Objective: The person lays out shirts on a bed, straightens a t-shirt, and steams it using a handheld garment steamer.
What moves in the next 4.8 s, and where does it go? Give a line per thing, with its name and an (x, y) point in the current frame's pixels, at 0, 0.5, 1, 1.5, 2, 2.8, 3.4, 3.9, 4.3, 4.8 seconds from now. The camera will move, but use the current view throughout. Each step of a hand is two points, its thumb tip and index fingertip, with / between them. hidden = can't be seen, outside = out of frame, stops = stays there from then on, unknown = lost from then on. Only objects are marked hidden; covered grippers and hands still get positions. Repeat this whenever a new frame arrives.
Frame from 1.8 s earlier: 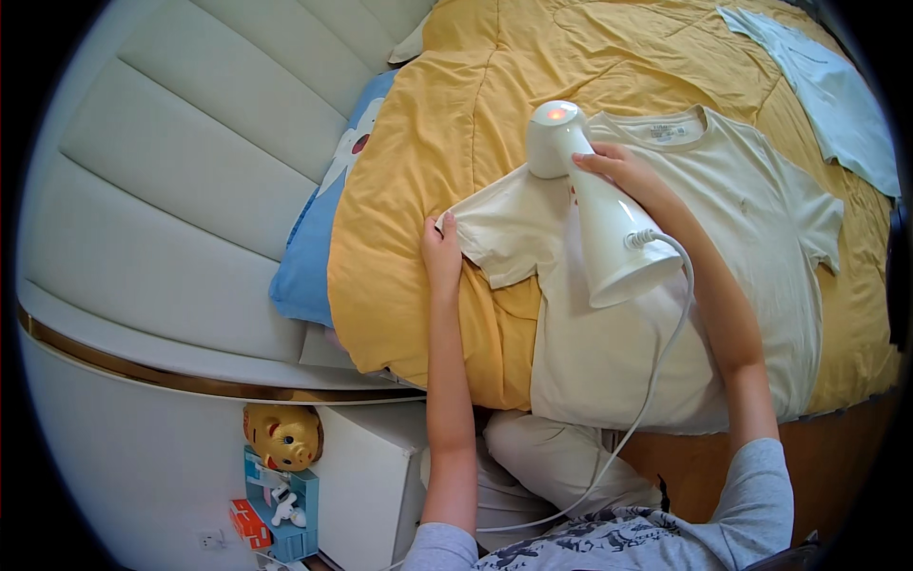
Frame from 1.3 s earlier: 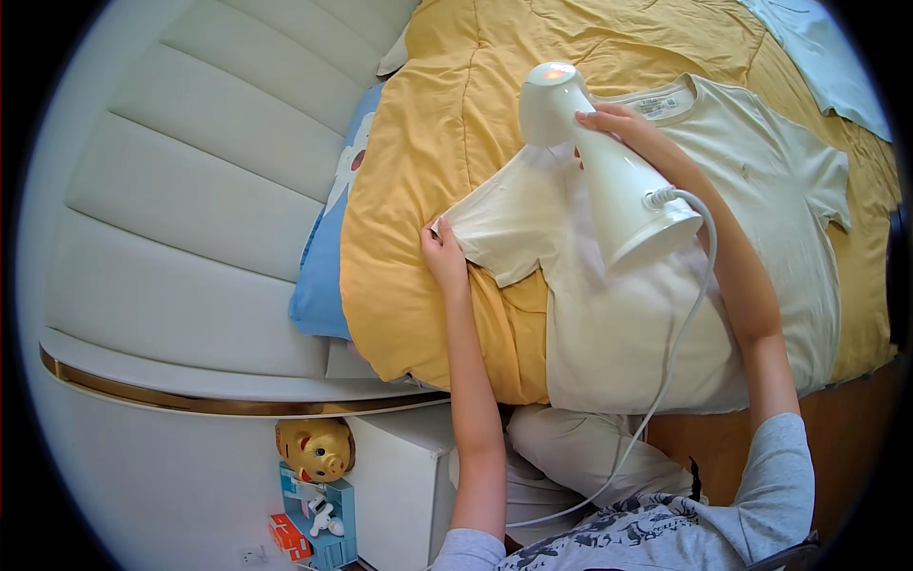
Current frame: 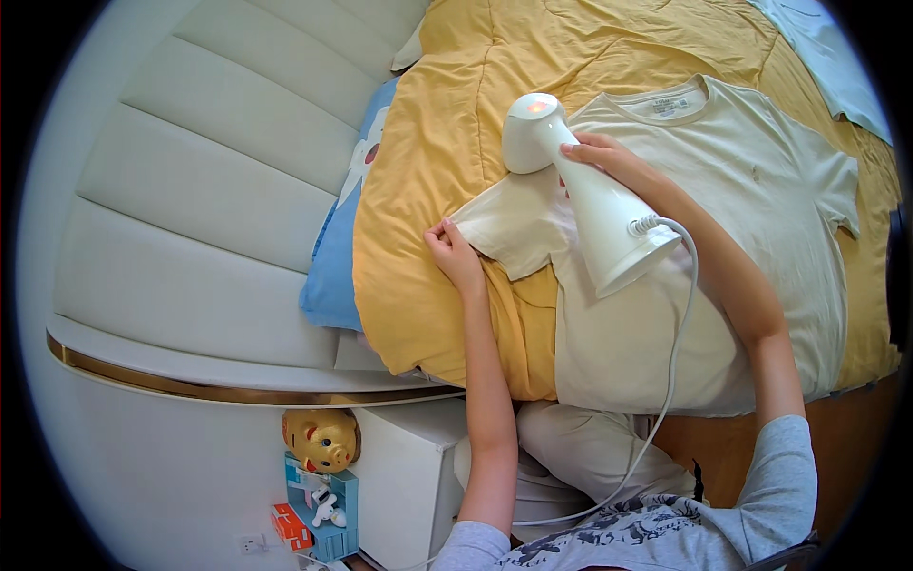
white handheld garment steamer: (591, 196) (581, 214) (621, 165) (587, 212) (569, 196) (596, 231) (551, 203) (629, 225) (581, 208) (633, 229)
cream t-shirt: (692, 243) (695, 244) (688, 247) (642, 269) (630, 282) (634, 291) (637, 299) (650, 288) (652, 287) (634, 292)
left hand: (446, 219)/(450, 224) (446, 223)/(450, 228) (505, 247)/(479, 237) (518, 271)/(517, 266) (543, 276)/(553, 277) (468, 271)/(447, 246) (530, 287)/(532, 305) (541, 273)/(533, 280) (544, 271)/(540, 281) (535, 274)/(536, 281)
right hand: (565, 152)/(559, 153) (553, 172)/(549, 172) (596, 111)/(588, 130) (558, 174)/(555, 187) (548, 164)/(543, 176) (574, 199)/(557, 193) (526, 167)/(509, 169) (606, 182)/(590, 178) (555, 172)/(560, 183) (605, 178)/(608, 196)

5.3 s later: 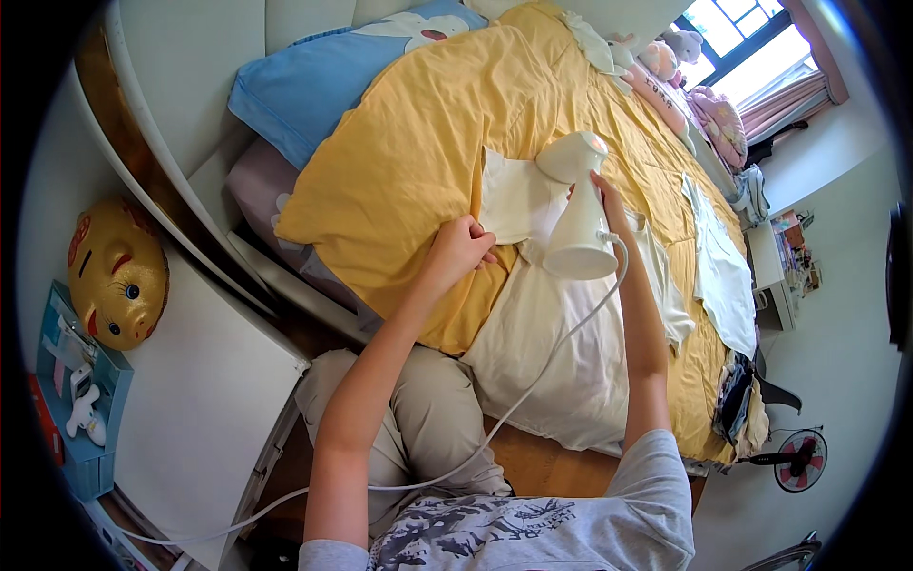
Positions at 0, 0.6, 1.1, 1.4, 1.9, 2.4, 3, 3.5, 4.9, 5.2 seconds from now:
white handheld garment steamer: (582, 207) (618, 274) (616, 205) (632, 226) (606, 202) (611, 218) (608, 252) (563, 236) (578, 281) (578, 250)
left hand: (492, 235)/(485, 240) (488, 233)/(482, 239) (486, 235)/(481, 240) (481, 235)/(476, 241) (484, 240)/(479, 244) (485, 237)/(479, 239) (478, 238)/(472, 246) (433, 197)/(418, 193) (475, 204)/(460, 210) (500, 284)/(479, 284)
right hand: (594, 173)/(578, 188) (631, 241)/(611, 237) (629, 174)/(613, 185) (646, 189)/(626, 201) (616, 174)/(602, 185) (619, 180)/(602, 196) (619, 218)/(593, 210) (569, 203)/(545, 198) (589, 245)/(570, 242) (594, 215)/(577, 211)

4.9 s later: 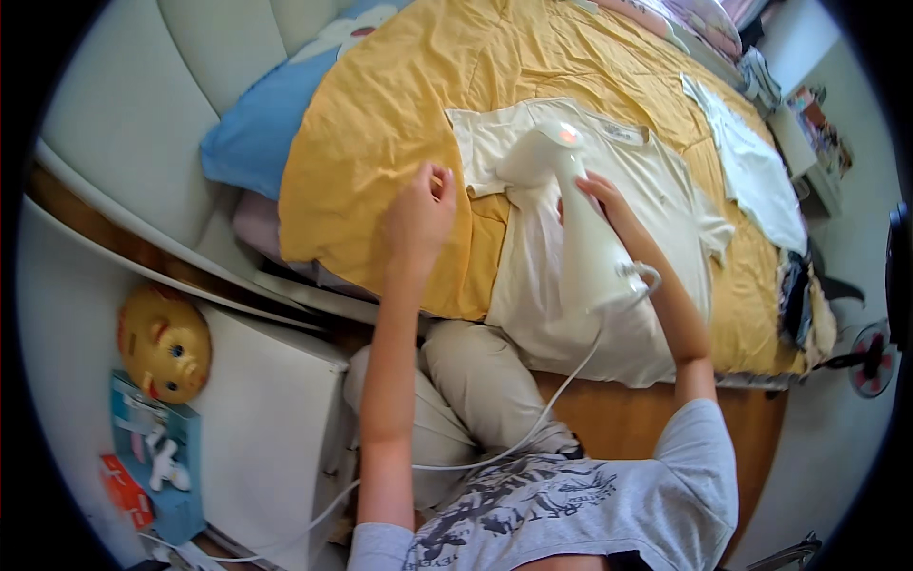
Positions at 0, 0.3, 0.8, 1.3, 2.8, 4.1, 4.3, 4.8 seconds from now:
white handheld garment steamer: (582, 218) (575, 186) (664, 298) (646, 316) (611, 296) (646, 237) (627, 213) (615, 203)
cream t-shirt: (606, 246) (606, 246) (599, 242) (596, 246) (605, 243) (583, 236) stops
left hand: (450, 176)/(440, 186) (507, 244)/(488, 249) (496, 274)/(503, 289) (484, 309)/(492, 317) (507, 349)/(499, 338) (630, 288)/(611, 255) (633, 242)/(607, 217) (624, 213)/(603, 203)
right hand: (580, 178)/(563, 180) (577, 145)/(562, 147) (680, 265)/(659, 250) (658, 289)/(634, 270) (612, 265)/(595, 256) (663, 208)/(641, 188) (646, 191)/(626, 161) (622, 190)/(612, 165)

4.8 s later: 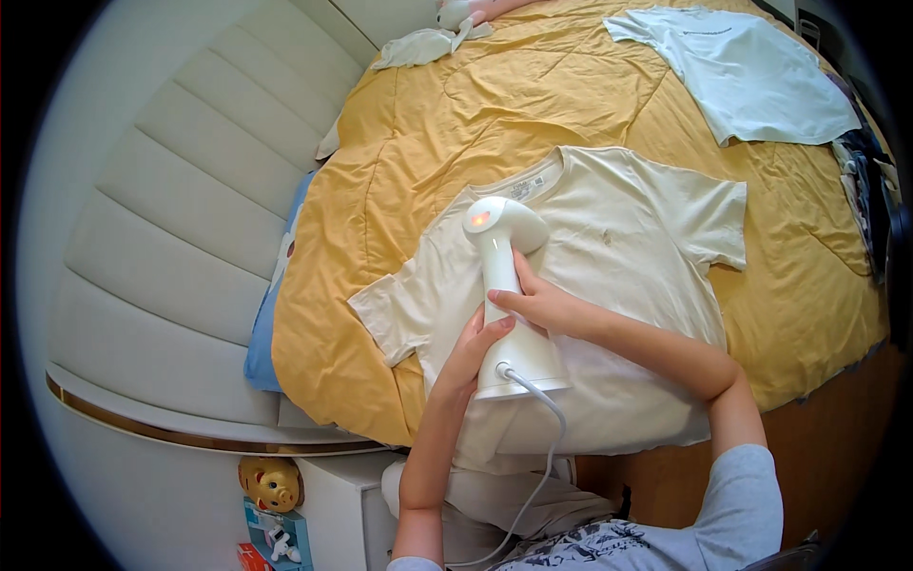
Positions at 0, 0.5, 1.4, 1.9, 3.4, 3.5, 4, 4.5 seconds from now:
white handheld garment steamer: (508, 297) (496, 238) (478, 250) (479, 228) (488, 205) (501, 194) (600, 242) (589, 200)
left hand: (505, 314)/(509, 296) (498, 240)/(502, 238) (472, 247)/(484, 252) (492, 242)/(492, 230) (448, 370)/(448, 372) (449, 368)/(446, 369) (430, 366)/(440, 375) (401, 361)/(420, 374)
right hand: (490, 291)/(502, 245) (500, 255)/(523, 214) (487, 290)/(509, 253) (506, 269)/(520, 225) (459, 175)/(473, 188) (473, 161)/(486, 174) (583, 210)/(587, 226) (570, 167)/(576, 188)

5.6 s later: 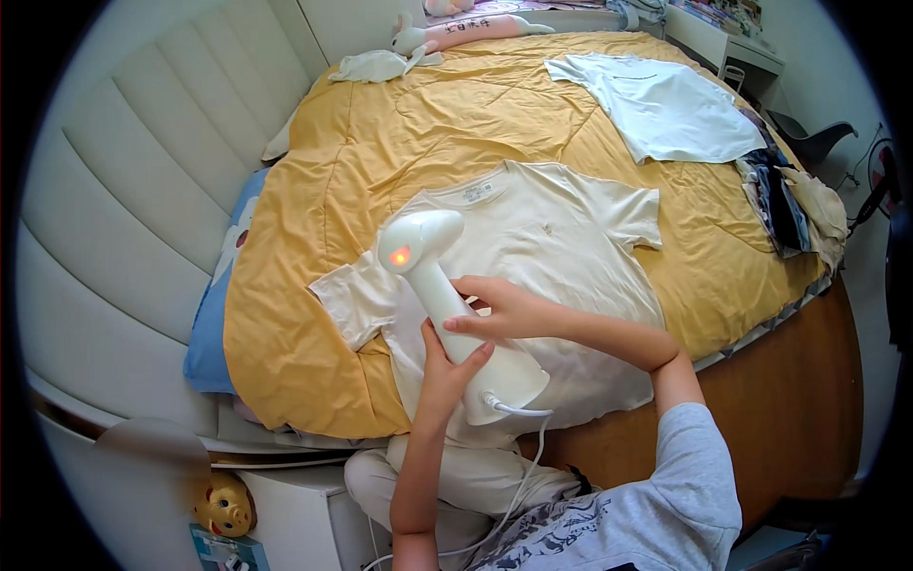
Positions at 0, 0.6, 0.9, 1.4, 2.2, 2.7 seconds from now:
white handheld garment steamer: (456, 317) (441, 330) (432, 313) (452, 313) (510, 208) (522, 186)
cream t-shirt: (525, 293) (515, 294) (504, 294) (509, 294) (497, 295) (492, 291)
left hand: (486, 343)/(449, 309) (472, 357)/(442, 319) (460, 342)/(432, 306) (474, 342)/(449, 306) (525, 207)/(508, 199) (535, 187)/(519, 177)
right hand: (450, 321)/(442, 301) (553, 171)/(557, 169) (557, 163)/(563, 164) (609, 188)/(619, 192) (642, 191)/(643, 195) (639, 187)/(640, 192)

